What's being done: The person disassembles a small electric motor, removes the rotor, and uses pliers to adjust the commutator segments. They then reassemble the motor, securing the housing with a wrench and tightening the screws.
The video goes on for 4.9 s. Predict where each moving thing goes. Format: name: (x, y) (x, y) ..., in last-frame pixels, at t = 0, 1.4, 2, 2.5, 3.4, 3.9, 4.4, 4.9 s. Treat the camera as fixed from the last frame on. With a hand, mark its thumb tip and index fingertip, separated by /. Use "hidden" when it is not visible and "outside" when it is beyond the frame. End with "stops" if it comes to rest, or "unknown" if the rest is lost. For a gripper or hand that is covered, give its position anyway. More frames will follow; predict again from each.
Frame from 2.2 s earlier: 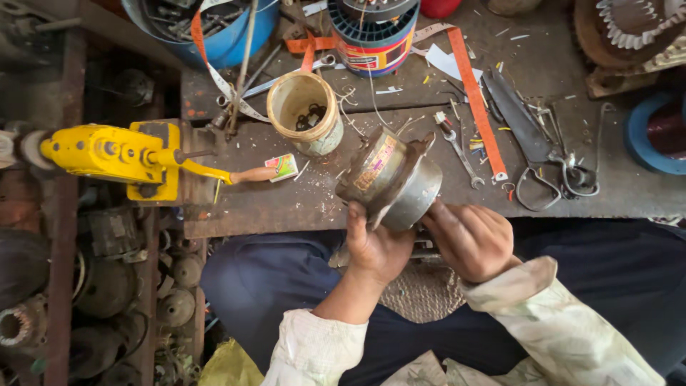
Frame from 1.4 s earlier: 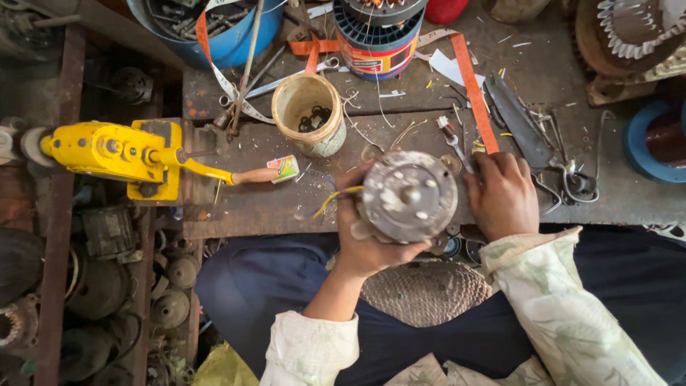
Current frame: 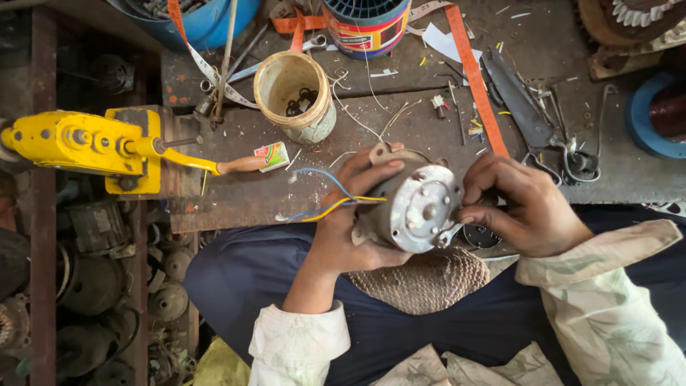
small metal electric motor: (409, 204) (408, 190) (436, 225) (436, 224) (448, 227) (429, 253) (390, 183) (388, 186)
small silver wrench: (454, 228) (543, 191) (484, 165) (467, 182) (486, 182) (478, 176) (466, 153) (466, 153)
left hand: (412, 249)/(392, 168) (417, 231)/(383, 153) (424, 265)/(441, 195) (428, 267)/(436, 193) (440, 272)/(443, 191) (410, 303)/(421, 199) (348, 216)/(400, 174) (349, 219)/(393, 168)
right hand: (464, 216)/(475, 201) (550, 191)/(546, 187) (494, 196)/(482, 178) (506, 181)/(475, 172) (508, 179)/(501, 172) (488, 177)/(485, 175) (462, 202)/(439, 232) (440, 208)/(459, 201)

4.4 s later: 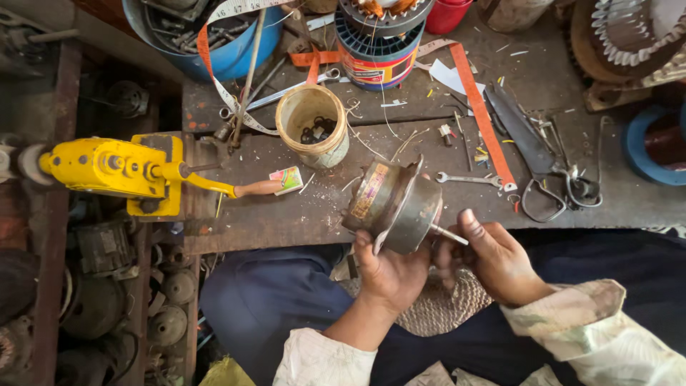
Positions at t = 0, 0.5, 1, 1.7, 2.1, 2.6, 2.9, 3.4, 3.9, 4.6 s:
small metal electric motor: (394, 206) (393, 208) (411, 231) (416, 201) (390, 201) (391, 198) (394, 200) (397, 203) (396, 208) (396, 199)
left hand: (356, 239)/(404, 196) (357, 242)/(397, 190) (424, 283)/(386, 196) (421, 251)/(380, 177) (340, 217)/(401, 182) (350, 222)/(394, 180) (349, 223)/(410, 180) (357, 225)/(403, 183) (355, 222)/(405, 186) (363, 223)/(400, 200)
right hand: (464, 222)/(442, 252) (444, 229)/(463, 223) (474, 196)/(457, 184) (466, 224)/(462, 189) (442, 219)/(425, 232) (443, 230)/(439, 215) (438, 218)/(428, 225) (438, 220)/(441, 215) (428, 233)/(420, 234) (434, 229)/(436, 224)

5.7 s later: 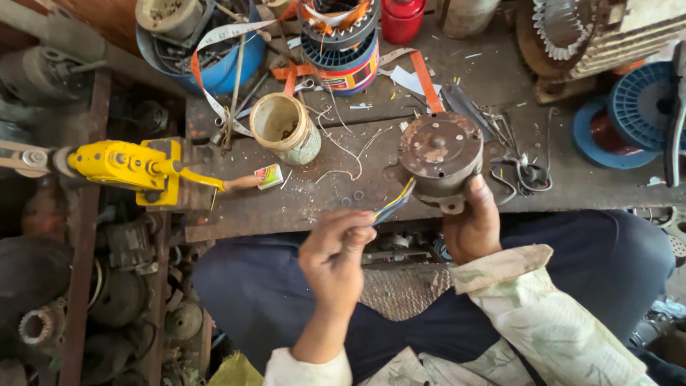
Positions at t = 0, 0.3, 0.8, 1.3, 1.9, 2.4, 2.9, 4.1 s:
small metal electric motor: (441, 157) (452, 125) (386, 149) (381, 121) (389, 136) (390, 130) (390, 126) (385, 140)
left hand: (360, 227)/(362, 219) (295, 183)/(302, 173) (347, 154)/(356, 131) (335, 145)/(333, 132) (390, 136)/(401, 111) (404, 146)/(383, 137) (390, 136)/(398, 121) (404, 180)/(363, 107)
right hand: (480, 181)/(454, 152) (486, 138)/(472, 101) (424, 135)/(426, 111) (384, 116)/(410, 116) (456, 73)/(458, 76) (536, 74)/(540, 77) (500, 127)/(503, 122) (466, 135)/(467, 125)

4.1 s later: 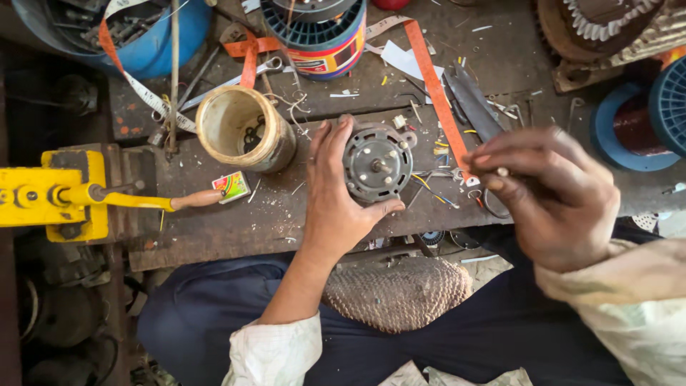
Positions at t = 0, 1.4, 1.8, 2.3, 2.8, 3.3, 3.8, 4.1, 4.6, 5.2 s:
small metal electric motor: (377, 163) (381, 165) (381, 173) (338, 169) (341, 174) (342, 183) (329, 184) (313, 194) (381, 219) (379, 218)
long thin motor bolt: (499, 172) (416, 186) (415, 198) hidden hidden hidden hidden hidden hidden hidden
left hand: (401, 208)/(347, 124) (403, 197)/(355, 130) (409, 210)/(352, 138) (337, 198)/(308, 132) (297, 192)/(307, 138) (371, 219)/(316, 161) (364, 213)/(313, 176) (345, 243)/(280, 175) (402, 260)/(387, 215) (394, 258)/(389, 220)
right hand: (487, 172)/(490, 161) (434, 206)/(429, 191) (428, 219)/(420, 199) (441, 175)/(450, 131) (574, 84)/(571, 76) (525, 114)/(538, 104) (518, 118)/(525, 109) (452, 178)/(444, 161) (413, 262)/(427, 244) (409, 248)/(444, 249)

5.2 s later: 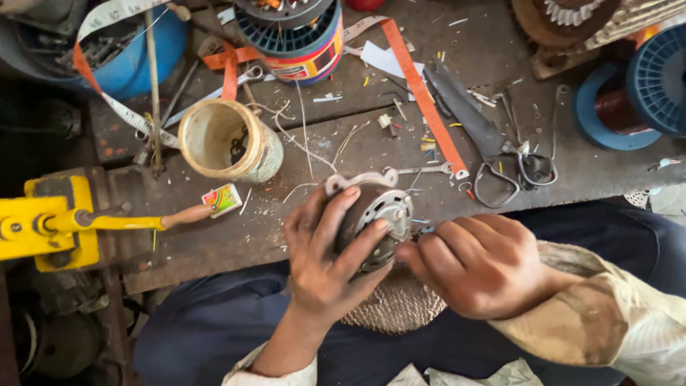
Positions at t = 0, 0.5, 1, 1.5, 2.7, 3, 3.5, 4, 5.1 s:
small metal electric motor: (370, 222) (364, 213) (342, 181) (339, 158) (352, 206) (352, 206) (352, 206) (352, 206) (342, 199)
long thin motor bolt: hidden hidden hidden (592, 85) (437, 191) (404, 245) (420, 258) hidden hidden
left hand: (389, 261)/(380, 224) (381, 250)/(364, 210) (367, 212)/(328, 156) (355, 162)/(319, 128) (406, 257)/(382, 229) (409, 276)/(388, 254) (429, 286)/(401, 276) (325, 228)/(328, 239) (389, 223)/(311, 218)
right hand: (402, 250)/(438, 248) (458, 197)/(448, 190) (514, 123)/(531, 122) (558, 95)/(567, 101) (450, 191)/(443, 166) (434, 249)/(419, 231) (447, 271)/(438, 254) (474, 146)/(473, 133) (405, 193)/(400, 186)

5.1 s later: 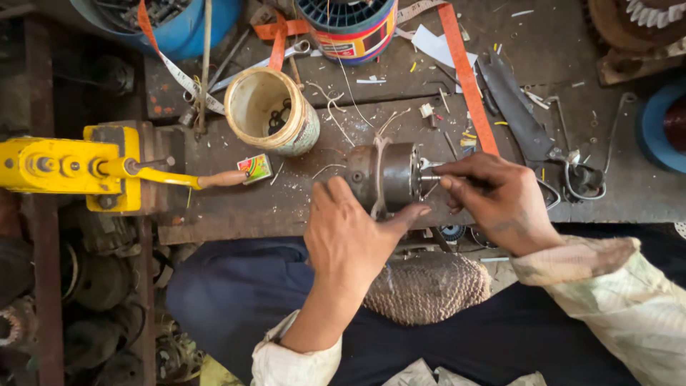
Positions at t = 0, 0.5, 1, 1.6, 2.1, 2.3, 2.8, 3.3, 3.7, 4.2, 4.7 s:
small metal electric motor: (384, 177) (358, 177) (349, 178) (355, 183) (361, 183) (366, 187) (362, 200) (380, 218) (392, 181) (397, 169) (397, 169)
long thin motor bolt: hidden (464, 158) (441, 147) (399, 169) (397, 174) hidden hidden hidden hidden hidden hidden
left hand: (424, 210)/(346, 195) (358, 201)/(323, 170) (337, 197)/(322, 178) (347, 203)/(323, 181) (357, 207)/(327, 183) (364, 214)/(332, 181) (365, 250)/(320, 184) (359, 260)/(353, 182) (369, 223)/(385, 137) (340, 221)/(270, 152) (411, 235)/(438, 187)
right hand: (444, 183)/(439, 176) (484, 165)/(465, 147) (454, 150)/(462, 117) (429, 179)/(428, 151) (426, 194)/(415, 175) (409, 193)/(414, 170) (411, 207)/(412, 159) (423, 244)/(421, 191) (423, 213)/(431, 165) (453, 197)/(457, 165) (465, 284)/(443, 235)

